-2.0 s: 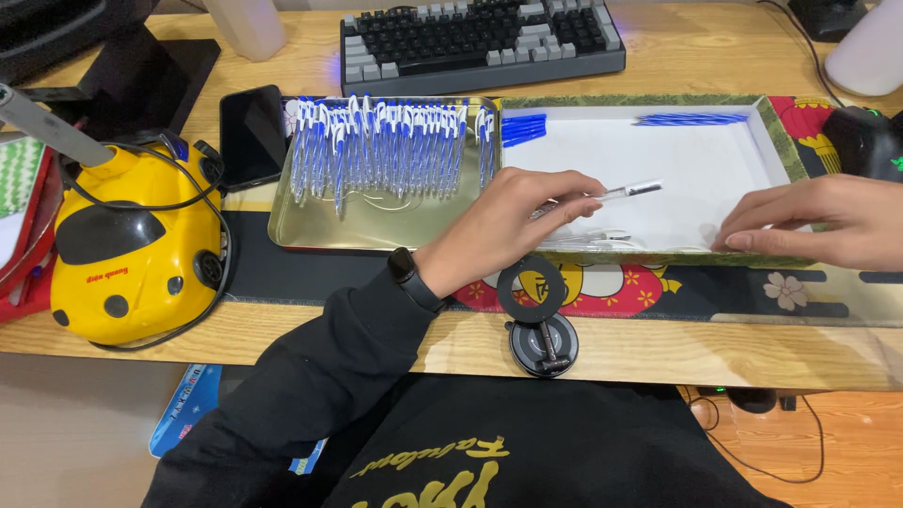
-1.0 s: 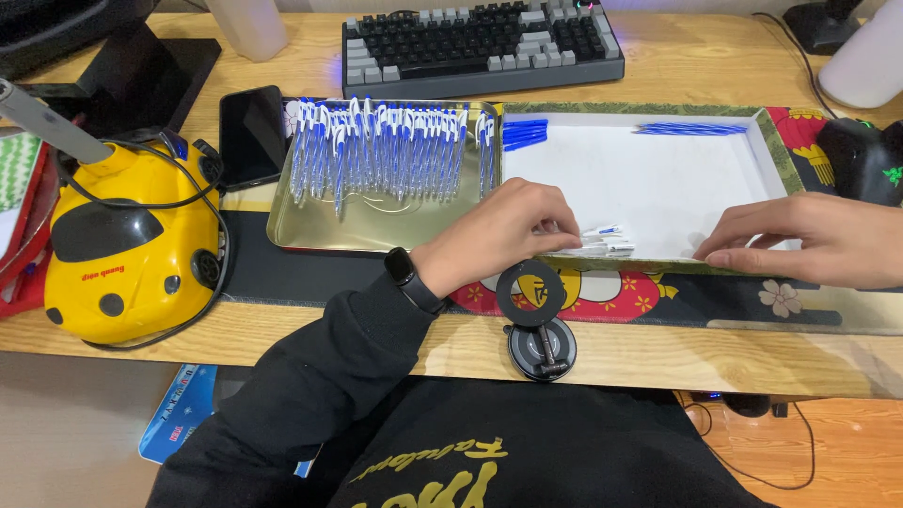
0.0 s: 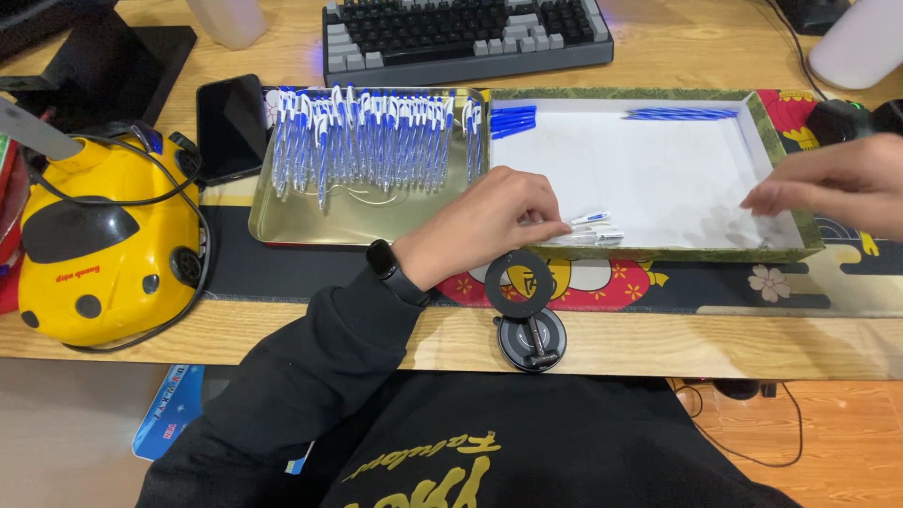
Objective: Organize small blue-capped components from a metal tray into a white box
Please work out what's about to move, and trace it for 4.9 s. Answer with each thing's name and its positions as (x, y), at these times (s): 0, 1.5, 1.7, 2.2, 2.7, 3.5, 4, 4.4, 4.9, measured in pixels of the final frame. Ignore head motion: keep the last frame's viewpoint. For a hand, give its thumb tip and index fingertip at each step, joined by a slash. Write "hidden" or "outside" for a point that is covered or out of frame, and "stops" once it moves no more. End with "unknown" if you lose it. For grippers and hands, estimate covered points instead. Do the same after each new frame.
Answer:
left hand: (570, 233)/(549, 243) (562, 214)/(543, 229) (562, 217)/(554, 226) (561, 217)/(559, 223) (559, 222)/(551, 230) (560, 220)/(552, 230) (559, 221)/(545, 232) (541, 184)/(538, 195) (430, 153)/(409, 115)
right hand: (759, 197)/(745, 212) (677, 222)/(678, 248) (703, 238)/(703, 259) (674, 239)/(653, 251) (659, 253)/(623, 258) (738, 246)/(719, 263) (626, 166)/(617, 182) (557, 193)/(562, 211) (548, 208)/(554, 221)

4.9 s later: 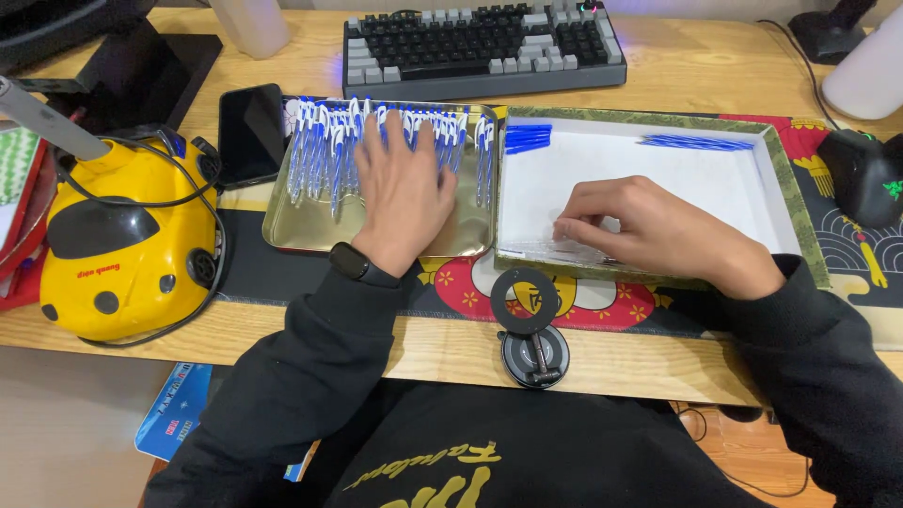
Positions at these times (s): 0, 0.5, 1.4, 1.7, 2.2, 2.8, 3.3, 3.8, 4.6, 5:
clear retractable pen with white clip: hidden hidden hidden hidden (330, 107) (460, 104) (517, 157) stops
left hand: (443, 169)/(424, 131) (434, 161)/(417, 150) (357, 132)/(336, 111) (353, 137)/(327, 129) (330, 135)/(335, 127) (446, 128)/(470, 85) (507, 169)/(525, 149) stops
right hand: (556, 230)/(563, 242) (558, 232)/(562, 240) (558, 233)/(559, 241) (558, 234)/(559, 240) (558, 234)/(559, 240) (567, 210)/(567, 214) (557, 197)/(544, 170) (561, 193)/(555, 162) (552, 200)/(551, 172) (537, 208)/(531, 175)

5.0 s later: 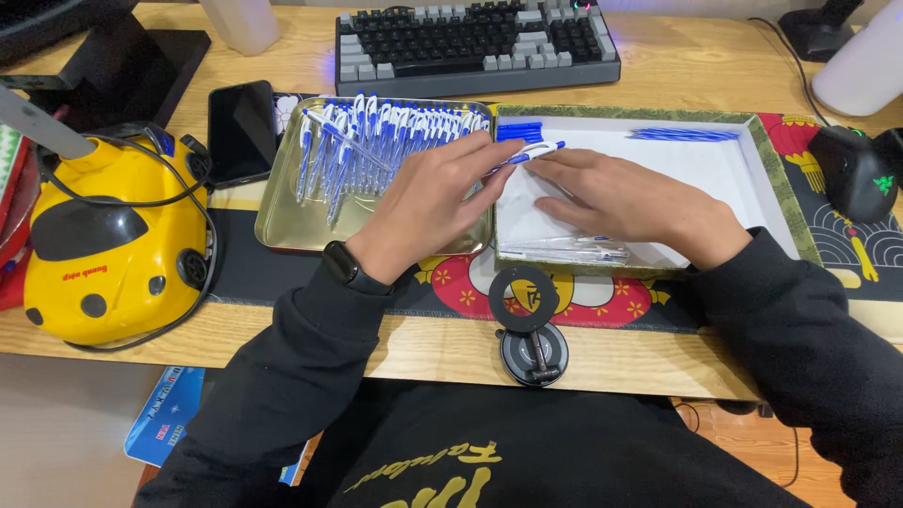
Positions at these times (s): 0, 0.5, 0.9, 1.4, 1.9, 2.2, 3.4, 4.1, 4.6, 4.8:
clear retractable pen with white clip: (515, 157) (516, 159) (518, 164) (520, 164) (522, 177) (507, 171) (525, 156) (526, 161) stops
small metal spring: hidden hidden hidden hidden hidden (747, 232) (747, 232) (747, 232) (628, 235) (631, 234)
left hand: (505, 169)/(523, 151) (508, 175)/(523, 144) (511, 178)/(527, 150) (513, 178)/(528, 152) (516, 188)/(529, 174) (521, 178)/(541, 143) (524, 175)/(538, 142) (524, 178)/(548, 141) stops
right hand: (534, 205)/(527, 172) (614, 211)/(608, 188) (733, 246)/(725, 244) (748, 243)/(747, 238) (612, 183)/(600, 173) (527, 189)/(529, 187) (530, 188)/(535, 206) (646, 246)/(632, 223) (636, 252)/(631, 235) (638, 250)/(636, 241)

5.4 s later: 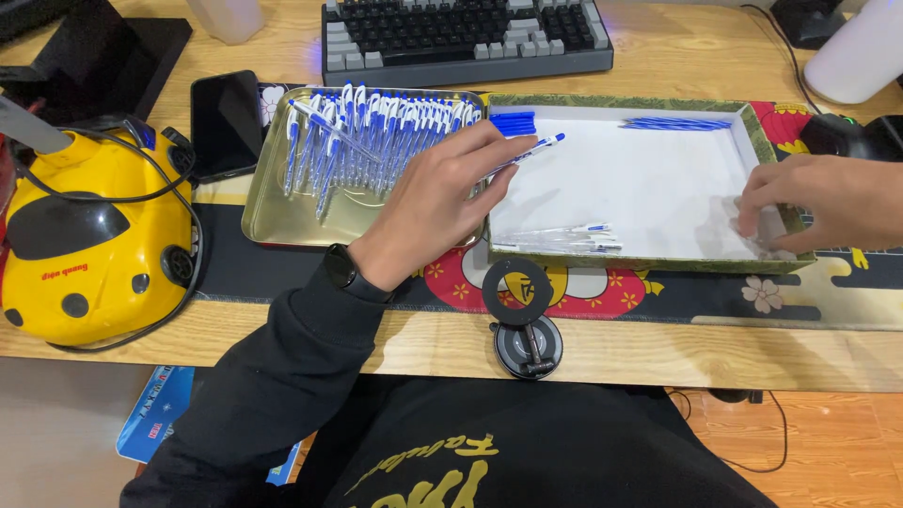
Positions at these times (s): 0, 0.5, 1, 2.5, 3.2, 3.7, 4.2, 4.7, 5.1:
clear retractable pen with white clip: (518, 157) (518, 158) (528, 176) (525, 131) (519, 130) (518, 143) (529, 153) (547, 169) hidden
left hand: (511, 172)/(535, 137) (513, 174)/(535, 140) (527, 189)/(544, 165) (508, 162)/(540, 114) (505, 160)/(532, 112) (511, 168)/(538, 123) (510, 170)/(544, 133) (537, 184)/(562, 145) (481, 167)/(546, 132)
right hand: (778, 248)/(749, 239) (787, 251)/(767, 257) (678, 197)/(676, 186) (508, 197)/(529, 218) (509, 196)/(529, 220) (546, 175)/(555, 222) (574, 127)/(591, 191) (564, 143)/(599, 210) (629, 109)/(623, 132)

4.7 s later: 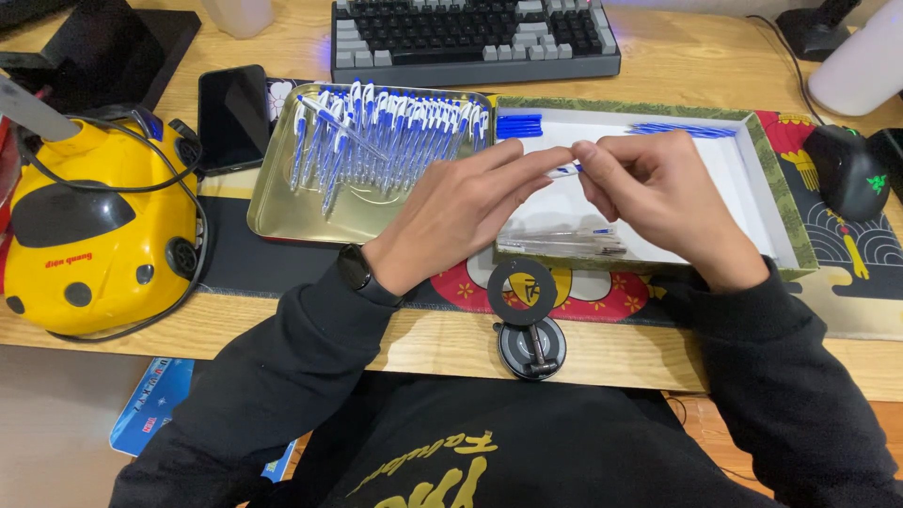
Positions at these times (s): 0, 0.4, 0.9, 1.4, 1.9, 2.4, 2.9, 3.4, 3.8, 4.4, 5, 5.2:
clear retractable pen with white clip: (555, 172) hidden hidden hidden (542, 164) (537, 164) (516, 178) (530, 179) (509, 177) (500, 152) stops
blue pen plunger: hidden (610, 112) (652, 155) (631, 166) (599, 158) (562, 149) (518, 138) (518, 138) (518, 138) hidden hidden hidden
blue ink refill: hidden hidden hidden hidden hidden hidden hidden hidden hidden (664, 116) (667, 142) (654, 138)
left hand: (544, 187)/(570, 149) (488, 169)/(554, 136) (519, 173)/(551, 141) (521, 179)/(552, 146) (519, 178)/(551, 144) (518, 176)/(548, 144) (510, 185)/(520, 165) (495, 179)/(527, 180) (503, 173)/(530, 184) (471, 172)/(541, 135) (484, 177)/(541, 140) (478, 173)/(539, 138)
right hand: (572, 147)/(605, 214) (636, 115)/(630, 138) (670, 158)/(677, 161) (649, 178)/(651, 170) (551, 155)/(571, 158) (525, 134)/(540, 141) (544, 193)/(523, 168) (560, 193)/(544, 189) (555, 200)/(542, 200) (730, 103)/(722, 118) (692, 157)/(688, 151) (673, 163)/(659, 155)

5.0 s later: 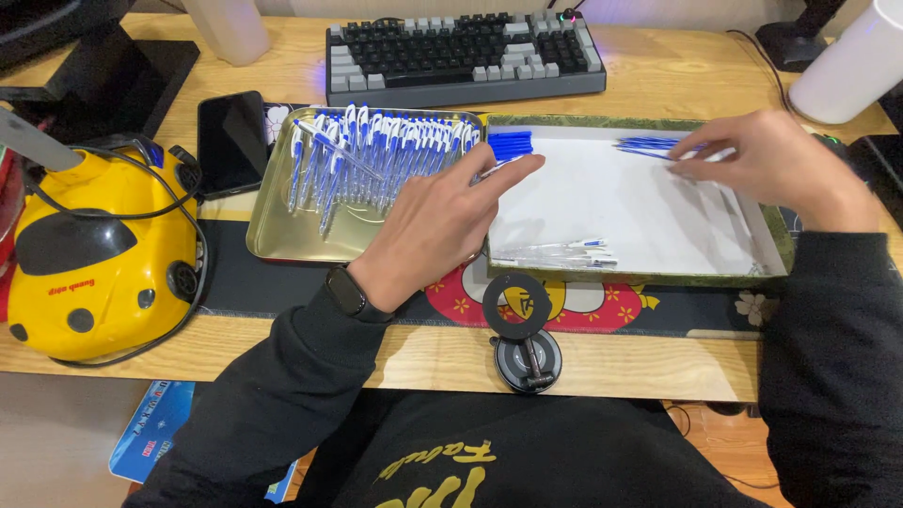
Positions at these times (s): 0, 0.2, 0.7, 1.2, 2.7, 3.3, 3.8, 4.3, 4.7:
clear retractable pen with white clip: (488, 172) (487, 169) (487, 171) (526, 204) (551, 207) (585, 238) (579, 244) (571, 252) (558, 247)
blue ink refill: (655, 154) (641, 151) (646, 146) (681, 151) (681, 151) (681, 151) (681, 151) hidden hidden
left hand: (477, 194)/(531, 157) (472, 190)/(529, 155) (476, 192)/(529, 158) (513, 209)/(526, 197) (559, 221)/(541, 212) (592, 245)/(573, 248) (573, 254)/(564, 249) (559, 252)/(546, 254) (566, 239)/(533, 247)
right hand: (679, 168)/(676, 162) (661, 174)/(648, 166) (677, 164)/(669, 158) (572, 208)/(550, 184) (716, 236)/(698, 247) (756, 260)/(744, 278) (740, 267)/(749, 277) (605, 213)/(607, 223) (562, 241)/(566, 245)

